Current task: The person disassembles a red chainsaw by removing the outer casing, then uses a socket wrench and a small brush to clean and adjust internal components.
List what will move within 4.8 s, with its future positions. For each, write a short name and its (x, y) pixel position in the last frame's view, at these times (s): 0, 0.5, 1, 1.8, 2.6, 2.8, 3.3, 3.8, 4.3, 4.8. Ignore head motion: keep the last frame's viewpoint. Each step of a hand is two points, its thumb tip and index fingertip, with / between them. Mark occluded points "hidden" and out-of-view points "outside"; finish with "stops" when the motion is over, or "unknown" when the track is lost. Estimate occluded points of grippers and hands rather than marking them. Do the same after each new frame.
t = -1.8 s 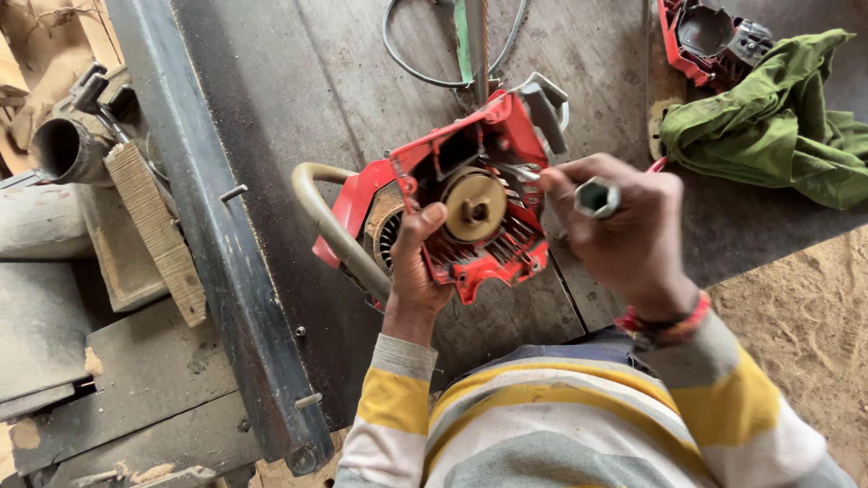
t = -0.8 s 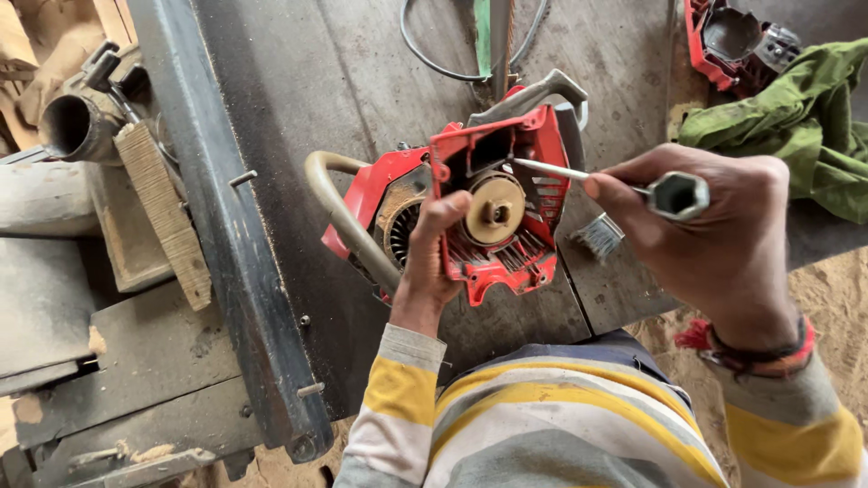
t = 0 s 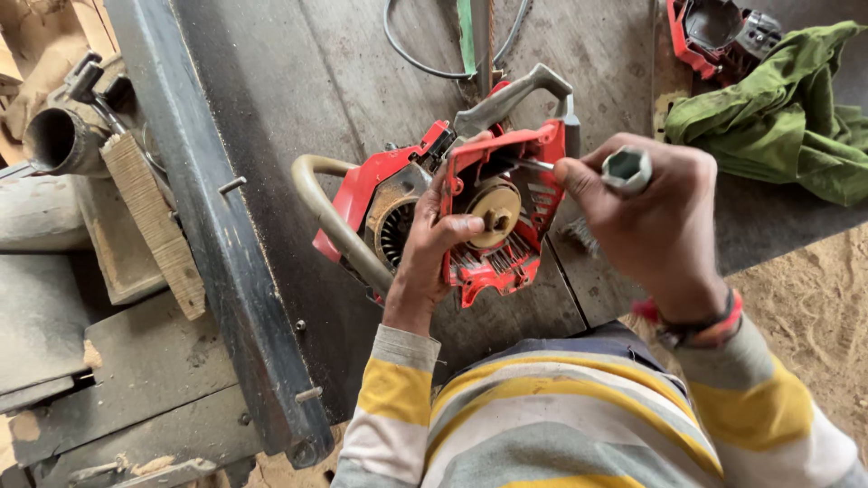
metal T-shaped socket wrench: (576, 168) (572, 175) (543, 204) (551, 187) (557, 189) (558, 194) (553, 208) (578, 187) (606, 176) (598, 172)
left hand: (476, 224)/(481, 142) (464, 203)/(484, 171) (477, 204)/(486, 160) (486, 203)/(495, 159) (492, 207)/(502, 161) (489, 207)/(493, 157) (478, 229)/(488, 140) (482, 227)/(486, 147) (472, 218)/(491, 148) (483, 212)/(482, 139)
right hand: (559, 166)/(569, 180) (567, 169)/(572, 171) (539, 202)/(543, 213) (551, 188)/(559, 193) (557, 188)/(573, 205) (556, 193)/(560, 219) (559, 205)/(551, 219) (581, 190)/(582, 199) (602, 175)/(598, 187) (598, 168)/(596, 184)

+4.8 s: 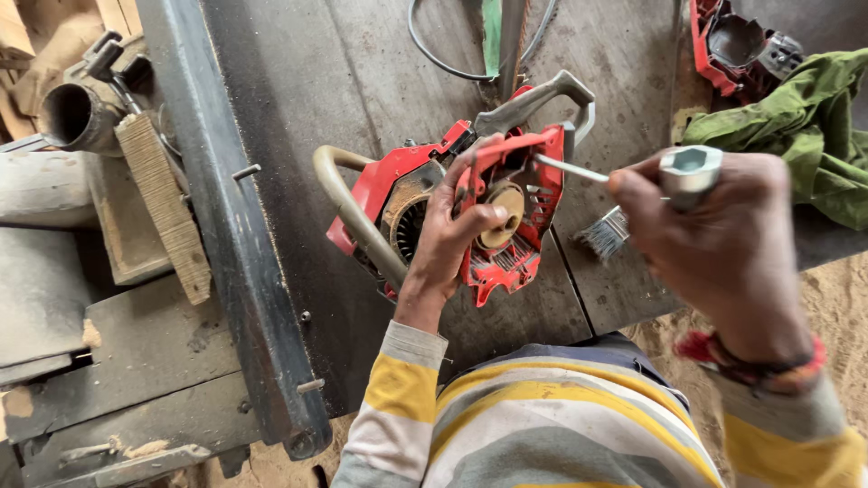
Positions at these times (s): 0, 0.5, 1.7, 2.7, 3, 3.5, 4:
red chainsaw starter cover with pulley: (507, 214) (513, 216) (512, 225) (517, 236) (506, 223) (495, 212) (507, 221)
metal T-shaped socket wrench: (616, 180) (606, 184) (578, 178) (593, 204) (572, 207) (537, 229) (585, 227)
left hand: (498, 214)/(498, 142) (498, 219)/(505, 152) (469, 177)/(496, 176) (474, 210)/(511, 180) (473, 224)/(502, 155) (464, 229)/(484, 144) (437, 204)/(499, 148)
right hand: (616, 176)/(613, 192) (599, 182)/(598, 204) (589, 173)/(594, 188) (605, 202)/(618, 210) (584, 211)/(567, 203) (559, 275)/(550, 261) (602, 244)/(593, 249)

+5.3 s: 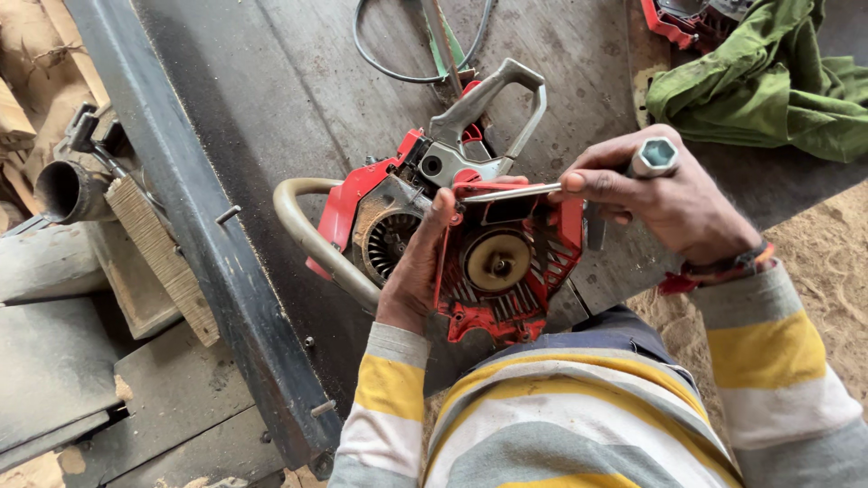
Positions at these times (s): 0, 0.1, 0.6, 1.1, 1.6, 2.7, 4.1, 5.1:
red chainsaw starter cover with pulley: (505, 258) (506, 258) (511, 259) (506, 259) (490, 234) (456, 217) (443, 203) (416, 194)
metal T-shaped socket wrench: hidden hidden hidden (666, 293) (611, 317) (716, 254) (582, 271) (540, 255)
left hand: (441, 189)/(518, 189) (451, 192)/(521, 193) (459, 185)/(521, 192) (457, 212)/(512, 180) (420, 196)/(478, 159) (364, 183)/(432, 147) (363, 196)/(411, 136) (302, 197)/(360, 150)
right hand: (569, 184)/(562, 193) (584, 186)/(576, 193) (583, 184)/(578, 187) (604, 237)/(596, 239) (557, 302)/(557, 305) (585, 255)/(583, 261) (572, 268)/(576, 279) (536, 261)/(542, 247)

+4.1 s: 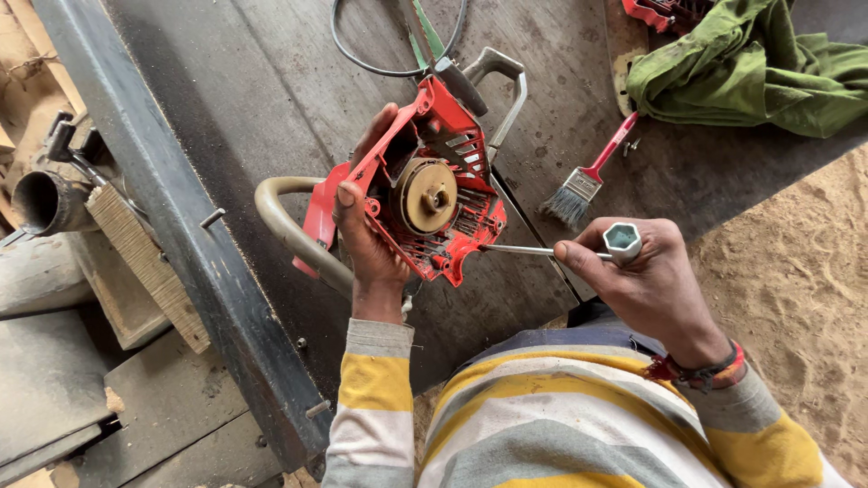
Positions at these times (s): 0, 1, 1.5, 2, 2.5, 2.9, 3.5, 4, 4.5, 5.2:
red chainsaw starter cover with pulley: (427, 187) (400, 179) (432, 199) (445, 201) (458, 211) (449, 213) (461, 212) (462, 217) (452, 214) (438, 198)
metal T-shaped socket wrench: (556, 252) (527, 237) (494, 293) stops
red-handled paintbrush: (593, 172) (593, 172) (584, 173) (575, 128) (457, 159) (437, 184) (380, 223) (430, 192) (421, 185) (363, 280)
left hand: (342, 184)/(390, 119) (280, 189)/(339, 136) (334, 182)/(388, 127) (356, 171)/(409, 135) (386, 183)/(419, 139) (382, 182)/(422, 134) (401, 177)/(438, 129) (384, 175)/(428, 149) (341, 179)/(419, 129) (332, 171)/(414, 124)
right hand: (564, 248)/(569, 259) (530, 242)/(536, 228) (562, 162)/(615, 163) (606, 121)/(599, 115) (498, 163)/(492, 155) (492, 177)/(488, 179) (478, 197)/(468, 182) (504, 181)/(492, 175) (485, 157)/(476, 152) (463, 225)/(458, 221)

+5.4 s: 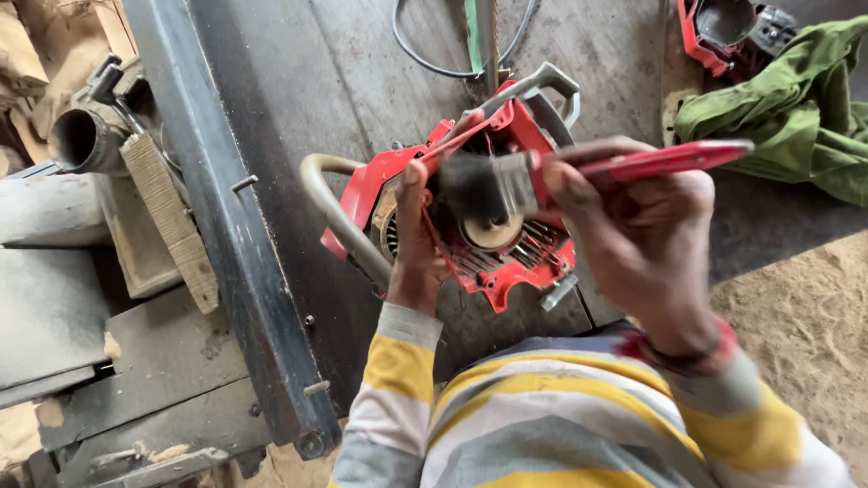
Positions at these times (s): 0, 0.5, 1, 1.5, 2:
red chainsaw starter cover with pulley: (495, 210) (479, 192) (471, 194) (473, 198) (561, 165)
red-handled paintbrush: (576, 172) (503, 234) (549, 196) (548, 213) (678, 125)
left hand: (411, 160)/(473, 123) (419, 173)/(460, 120) (409, 170)/(438, 128) (405, 174)/(443, 106) (428, 128)/(518, 94)
right hand: (545, 188)/(534, 181) (473, 244)/(473, 239) (516, 221)/(506, 215) (530, 222)/(530, 209) (725, 119)/(692, 116)

